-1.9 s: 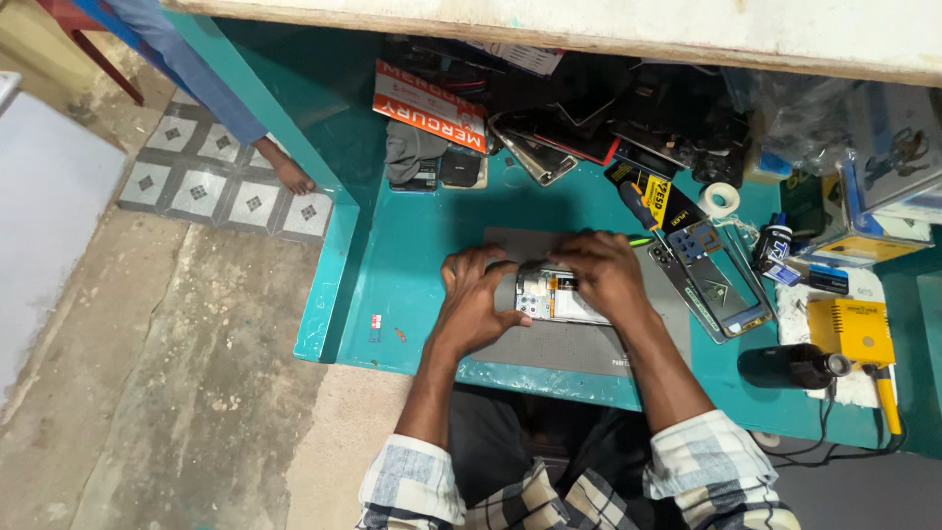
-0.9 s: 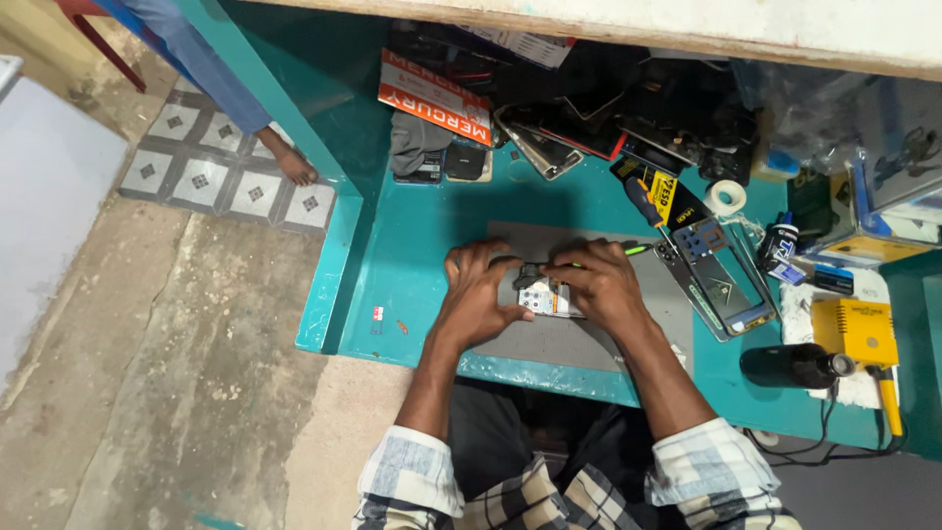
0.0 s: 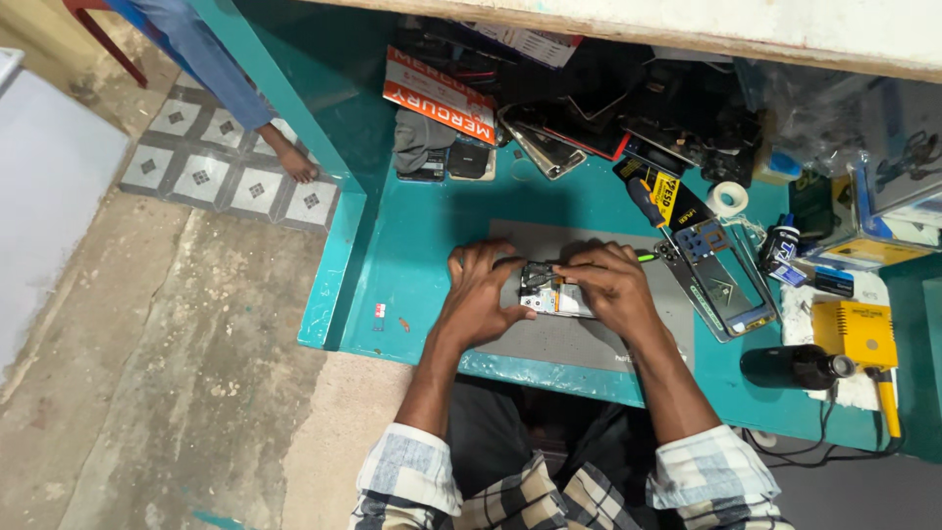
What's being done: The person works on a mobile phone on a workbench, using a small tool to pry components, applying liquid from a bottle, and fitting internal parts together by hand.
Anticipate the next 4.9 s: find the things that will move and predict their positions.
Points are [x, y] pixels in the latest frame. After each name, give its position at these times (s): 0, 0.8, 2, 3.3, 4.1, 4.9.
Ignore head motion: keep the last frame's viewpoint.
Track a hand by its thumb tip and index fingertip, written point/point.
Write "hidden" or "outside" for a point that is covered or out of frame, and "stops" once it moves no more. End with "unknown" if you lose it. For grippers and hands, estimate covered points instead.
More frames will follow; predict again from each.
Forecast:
black and green cleaning brush: [590, 269] [584, 261] [624, 246] [622, 290] [598, 302] [609, 293]
left hand: [534, 321]/[524, 263] [537, 332]/[526, 263] [541, 322]/[533, 283] [544, 317]/[533, 292] [546, 330]/[529, 290] [540, 337]/[540, 280]
right hand: [577, 282]/[555, 273] [572, 270]/[548, 267] [613, 245]/[599, 230] [601, 301]/[575, 275] [558, 322]/[547, 300] [571, 305]/[566, 282]

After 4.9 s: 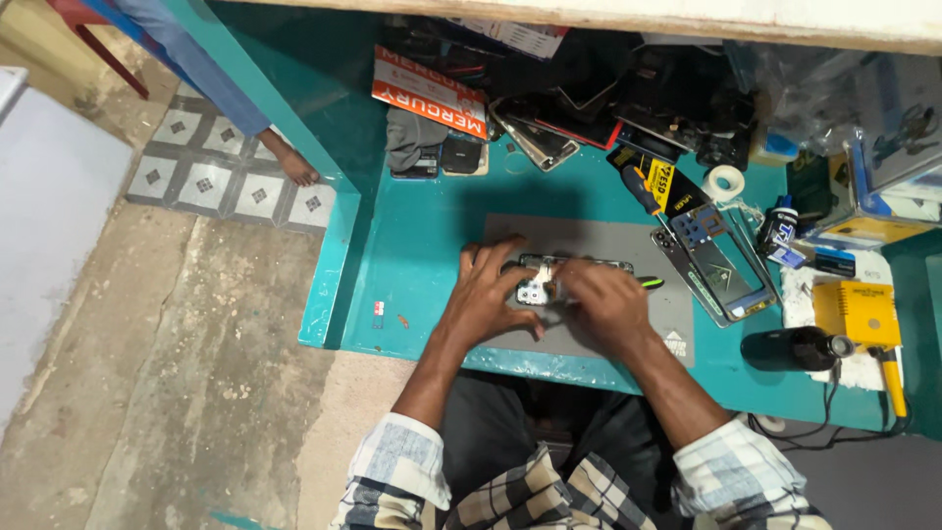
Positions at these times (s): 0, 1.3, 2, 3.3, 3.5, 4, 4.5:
black and green cleaning brush: [603, 284] [611, 304] [610, 309] [616, 277] [616, 259] [606, 246] [613, 239]
left hand: [537, 331]/[535, 274] [527, 315]/[533, 253] [522, 310]/[532, 253] [523, 313]/[532, 254] [523, 313]/[533, 255] [522, 309]/[534, 270] [519, 311]/[533, 280]
right hand: [567, 298]/[560, 276] [573, 313]/[560, 301] [571, 321]/[557, 309] [584, 283]/[567, 270] [575, 265]/[562, 254] [574, 252]/[564, 247] [568, 249]/[560, 245]

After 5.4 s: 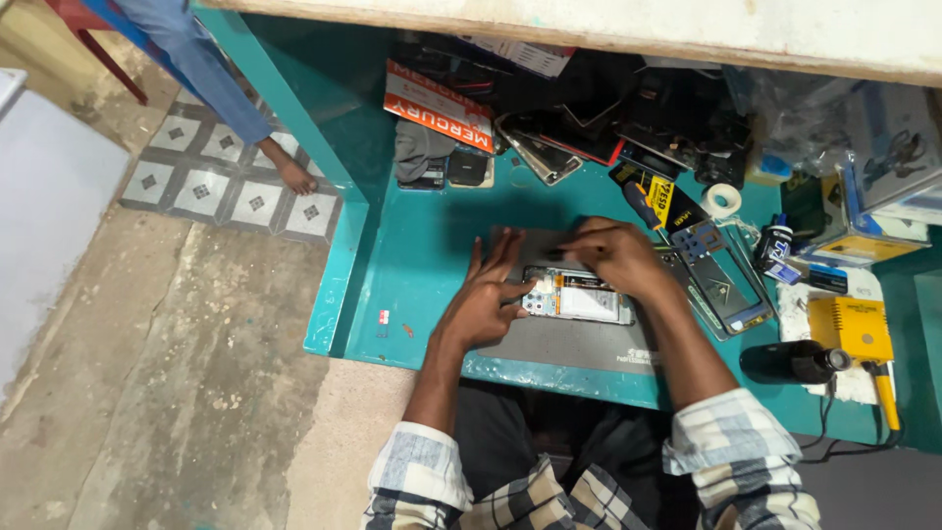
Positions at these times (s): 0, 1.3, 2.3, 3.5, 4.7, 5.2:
opened smartphone with exposed battery: [577, 296] [579, 295] [568, 295] [544, 294] [543, 296] [550, 298]
black and green cleaning brush: [611, 252] [629, 265] [648, 290] [654, 292] [629, 305] [645, 306]
left hand: [525, 319]/[538, 287] [527, 315]/[538, 284] [544, 327]/[539, 265] [544, 320]/[547, 291] [535, 325]/[546, 284] [568, 325]/[538, 257]
right hand: [572, 255]/[562, 248] [615, 269]/[605, 261] [629, 276]/[629, 274] [622, 287]/[610, 272] [593, 296]/[600, 298] [601, 297]/[607, 285]

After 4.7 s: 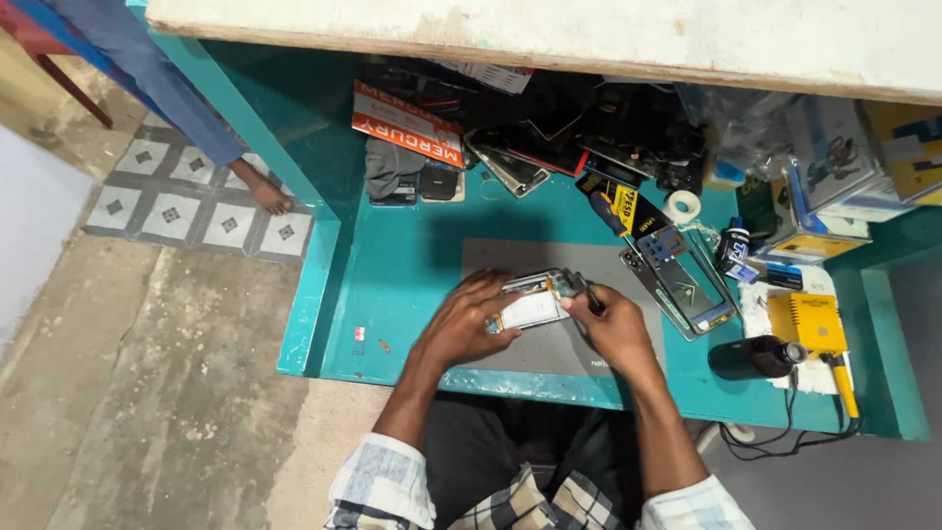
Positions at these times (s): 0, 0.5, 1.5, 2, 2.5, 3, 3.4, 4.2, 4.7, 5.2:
opened smartphone with exposed battery: [518, 305] [524, 306] [527, 321] stops
black and green cleaning brush: [601, 309] [614, 309] [591, 341] [618, 309] [650, 327] [612, 303] [627, 280] [606, 290] [614, 307] [608, 330]
left hand: [512, 334]/[521, 293] [543, 331]/[510, 267] [534, 310]/[535, 288] [535, 317]/[537, 294] [528, 316]/[539, 292] [535, 311]/[538, 294] [531, 319]/[541, 296] [543, 336]/[537, 301] [536, 318]/[539, 294] [534, 318]/[534, 299]
right hand: [566, 303]/[573, 304] [572, 303]/[577, 291] [551, 333]/[548, 308] [575, 315]/[576, 306] [618, 324]/[616, 305] [566, 328]/[589, 319] [575, 307]/[602, 292] [558, 325]/[584, 304] [552, 315]/[581, 310] [558, 315]/[574, 324]

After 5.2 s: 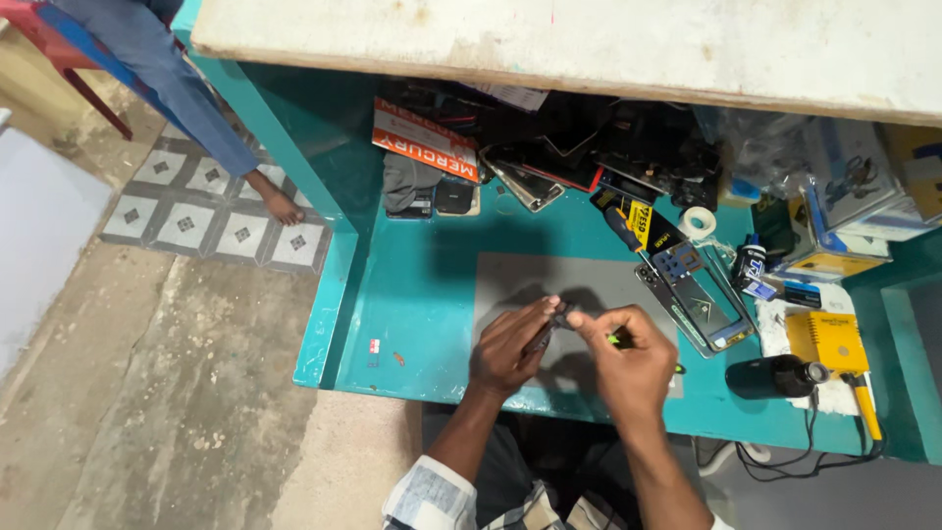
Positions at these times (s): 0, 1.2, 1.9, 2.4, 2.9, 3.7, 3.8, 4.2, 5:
black and green cleaning brush: [621, 342] [596, 349] [589, 348] [589, 346] [638, 317] [605, 352] [621, 329] [618, 306] [650, 279]
right hand: [571, 326]/[587, 335] [563, 332]/[573, 344] [556, 333]/[567, 347] [558, 327]/[569, 340] [602, 301]/[610, 314] [570, 338]/[589, 343] [578, 313]/[594, 316] [568, 341]/[583, 317] [600, 279]/[618, 272]

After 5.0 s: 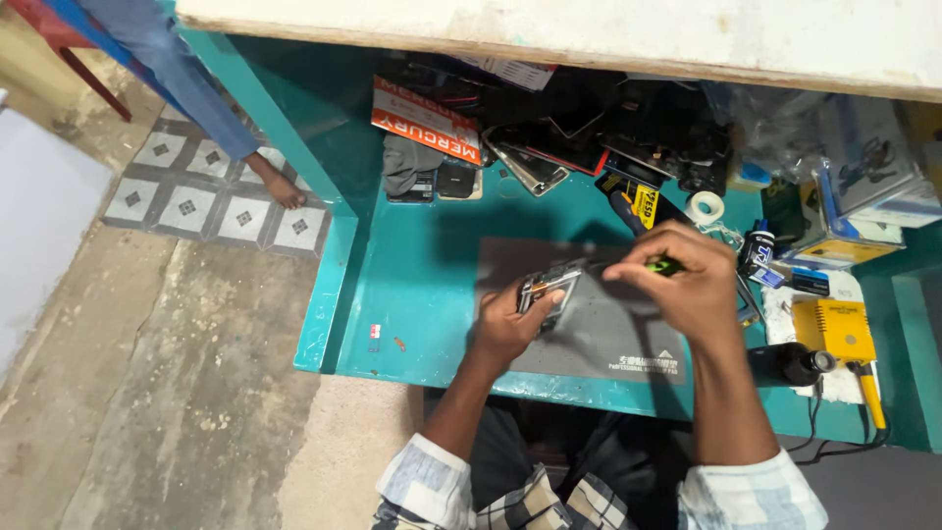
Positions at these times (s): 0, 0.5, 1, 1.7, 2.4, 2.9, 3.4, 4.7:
opened smartphone with exposed battery: [543, 306] [541, 346] [544, 364] [539, 366] [534, 361] [533, 360] [526, 361] [533, 328]
black and green cleaning brush: [662, 266] [632, 297] [597, 311] [623, 303] [638, 313] [608, 314] [624, 309] [657, 296]
left hand: [556, 298]/[553, 282] [556, 327]/[552, 322] [560, 339]/[545, 342] [557, 342]/[545, 341] [547, 336]/[542, 338] [550, 335]/[543, 338] [541, 333]/[536, 334] [558, 320]/[554, 308]
right hand: [609, 266]/[628, 258] [575, 296]/[592, 291] [547, 313]/[561, 303] [566, 302]/[588, 296] [576, 311]/[596, 308] [554, 314]/[570, 308] [569, 303]/[589, 300] [642, 294]/[645, 279]

